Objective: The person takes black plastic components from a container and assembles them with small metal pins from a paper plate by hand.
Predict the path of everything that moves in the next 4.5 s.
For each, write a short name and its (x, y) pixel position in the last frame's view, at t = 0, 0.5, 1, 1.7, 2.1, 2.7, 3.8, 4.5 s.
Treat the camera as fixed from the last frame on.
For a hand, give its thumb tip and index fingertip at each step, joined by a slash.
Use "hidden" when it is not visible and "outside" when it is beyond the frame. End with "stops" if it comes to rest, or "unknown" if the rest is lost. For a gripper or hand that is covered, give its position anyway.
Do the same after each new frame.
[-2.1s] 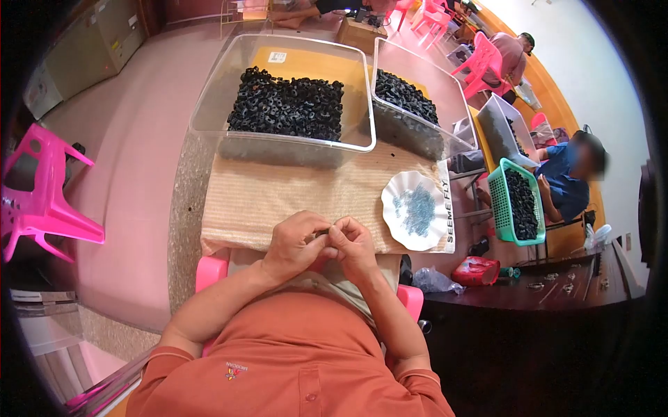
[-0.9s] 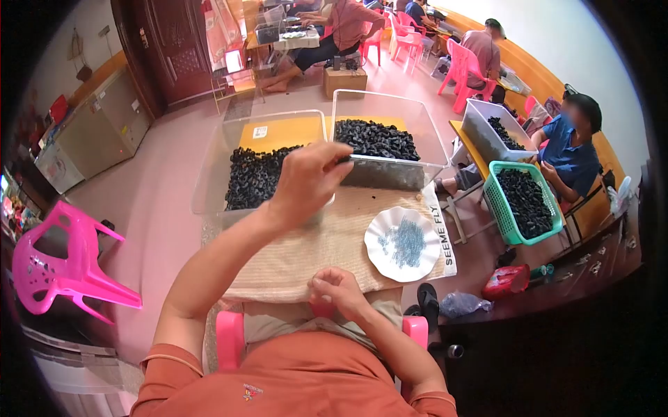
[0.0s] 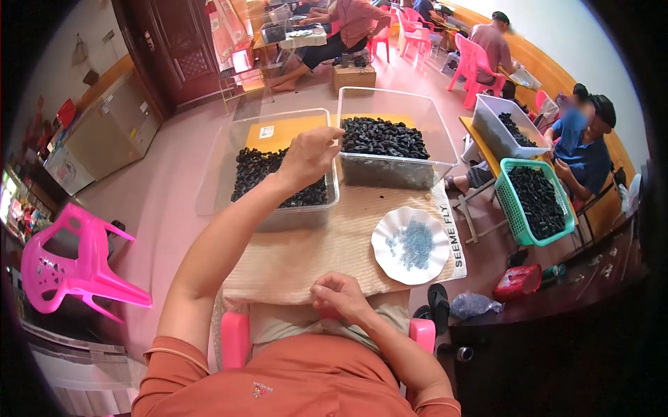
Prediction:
handful of black plastic components: hidden hidden hidden hidden hidden (312, 183) (263, 146) (293, 245)
left hand: (337, 146)/(340, 132) (293, 190)/(296, 171) (284, 221)/(293, 206) (321, 173)/(322, 154) (319, 188)/(320, 172) (319, 186)/(314, 176) (268, 125)/(268, 133) (292, 215)/(296, 225)
right hand: (315, 288)/(314, 289) (316, 289)/(314, 289) (316, 289)/(315, 288) (315, 292)/(314, 292) (313, 292)/(312, 292) (314, 294)/(312, 294) (313, 293)/(313, 293) (338, 265)/(338, 254)

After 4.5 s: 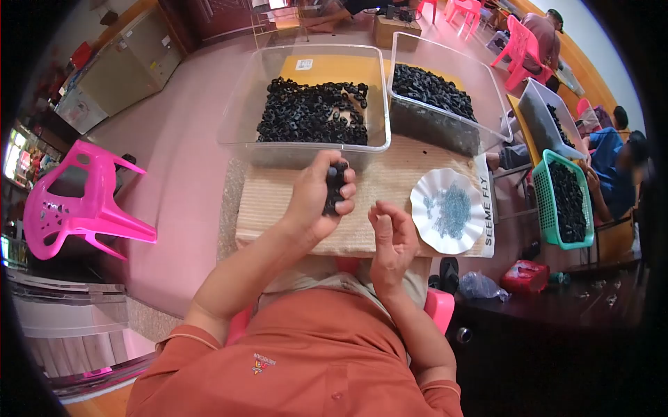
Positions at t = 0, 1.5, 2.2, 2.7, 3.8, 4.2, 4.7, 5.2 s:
handful of black plastic components: (334, 188) (362, 198) (357, 203) stops
left hand: (337, 152)/(339, 164) (355, 175)/(363, 178) (331, 186)/(333, 182) (345, 214)/(343, 200) (357, 232)/(358, 225) (359, 239)/(360, 234) (361, 244)/(359, 237) (363, 246)/(360, 241)
right hand: (381, 219)/(380, 206) (371, 188)/(366, 180) (383, 191)/(383, 184) (360, 229)/(365, 220) (362, 233)/(363, 224) (366, 237)/(366, 227) (432, 220)/(435, 206) (436, 216)/(433, 209)

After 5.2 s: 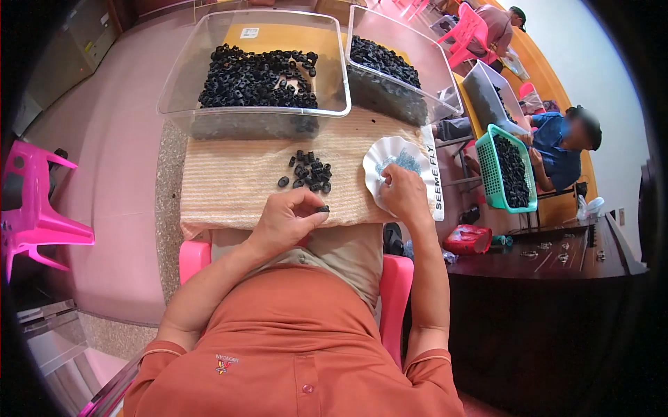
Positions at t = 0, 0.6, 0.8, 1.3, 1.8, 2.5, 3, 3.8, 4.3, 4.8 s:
small metal pin: hidden hidden hidden (390, 188) (393, 194) (378, 208) hidden hidden hidden (404, 195)
left hand: (322, 216)/(319, 211) (324, 215)/(321, 211) (324, 216)/(321, 211) (324, 213)/(327, 198) (341, 218)/(334, 217) (379, 205)/(377, 209) (377, 205)/(378, 202) (376, 205)/(374, 200) (376, 202)/(375, 207) (382, 197)/(377, 194)
right hand: (389, 182)/(386, 175) (388, 189)/(386, 181) (387, 190)/(385, 184) (391, 190)/(393, 182) (392, 196)/(397, 194) (380, 211)/(384, 206) (389, 195)/(375, 204) (385, 197)/(377, 198) (383, 200)/(382, 201) (416, 192)/(414, 190)

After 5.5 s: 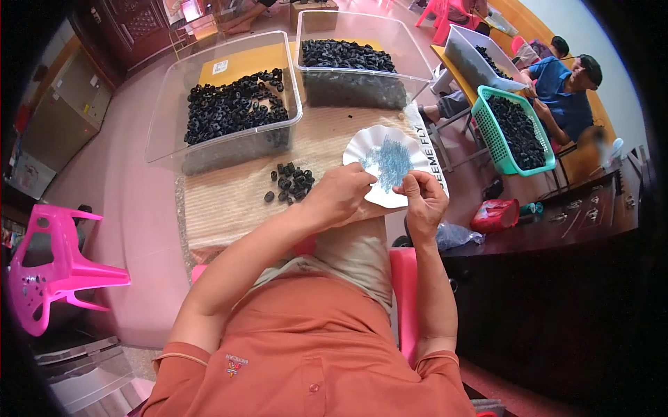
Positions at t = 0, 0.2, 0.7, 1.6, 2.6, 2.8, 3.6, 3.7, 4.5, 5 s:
small black plastic component: hidden (358, 193) (346, 211) (299, 220) (261, 195) (263, 196) (276, 203) (279, 203) (283, 212) (288, 215)
small metal pin: (397, 189) (387, 196) (352, 209) hidden hidden hidden hidden hidden hidden hidden
left hand: (367, 189)/(373, 180) (362, 200)/(363, 187) (348, 218)/(347, 208) (301, 226)/(298, 217) (265, 198)/(261, 192) (267, 198)/(263, 191) (278, 209)/(277, 202) (281, 211)/(280, 202) (283, 219)/(278, 209) (287, 222)/(281, 211)
right hand: (407, 176)/(405, 175) (395, 183)/(393, 183) (354, 209)/(353, 210) (317, 227)/(316, 213) (289, 208)/(292, 200) (288, 206)/(291, 201) (289, 205)/(290, 197) (290, 205)/(290, 199) (293, 213)/(290, 208) (300, 214)/(297, 212)

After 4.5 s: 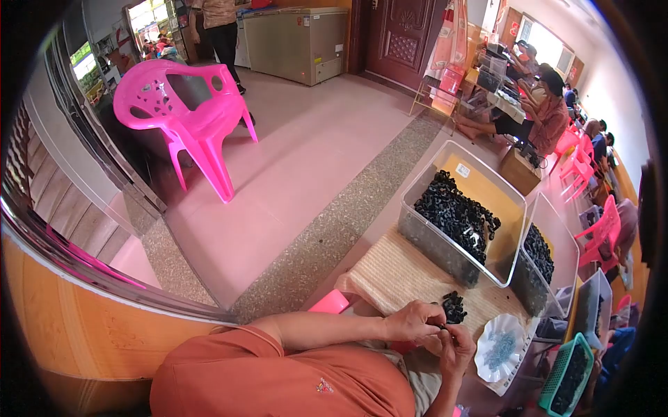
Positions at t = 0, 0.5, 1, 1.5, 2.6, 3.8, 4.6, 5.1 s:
small black plastic component: (440, 326) (440, 330) (441, 329) (441, 328) hidden (453, 332) (537, 251) hidden
left hand: (437, 331)/(440, 322) (437, 335)/(440, 325) (439, 333)/(442, 323) (440, 332)/(442, 323) (438, 339)/(444, 334) (449, 338)/(455, 328) (535, 253)/(536, 249) (444, 311)/(450, 304)
right hand: (443, 332)/(446, 329) (444, 336)/(444, 333) (445, 335)/(445, 329) (450, 333)/(447, 328) (447, 335)/(449, 324) (450, 341)/(449, 336) (455, 354)/(454, 351) (445, 352)/(446, 348)

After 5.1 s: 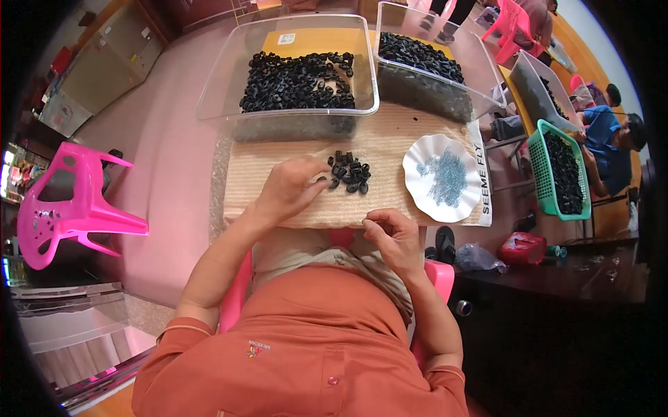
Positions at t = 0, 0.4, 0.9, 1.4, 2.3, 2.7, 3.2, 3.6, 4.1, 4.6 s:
small black plastic component: (322, 183) (323, 183) (320, 186) (326, 186) (324, 190) (326, 190) (334, 186) (344, 186) (350, 197) (349, 200)
small metal pin: hidden hidden hidden hidden hidden hidden (431, 183) (399, 191) (351, 202) (351, 202)
left hand: (326, 184)/(327, 172) (323, 190)/(325, 177) (320, 190)/(324, 180) (323, 191)/(325, 183) (326, 194)/(326, 186) (326, 195)/(327, 186) (333, 194)/(335, 184) (338, 187)/(339, 180) (341, 195)/(343, 189) (338, 196)/(340, 191)
right hand: (367, 224)/(367, 218) (357, 226)/(357, 222) (367, 225)/(368, 219) (428, 192)/(432, 183) (430, 181)/(427, 174) (432, 185)/(433, 179) (432, 185)/(434, 178) (399, 195)/(403, 189) (350, 209)/(354, 201) (350, 211)/(354, 202)

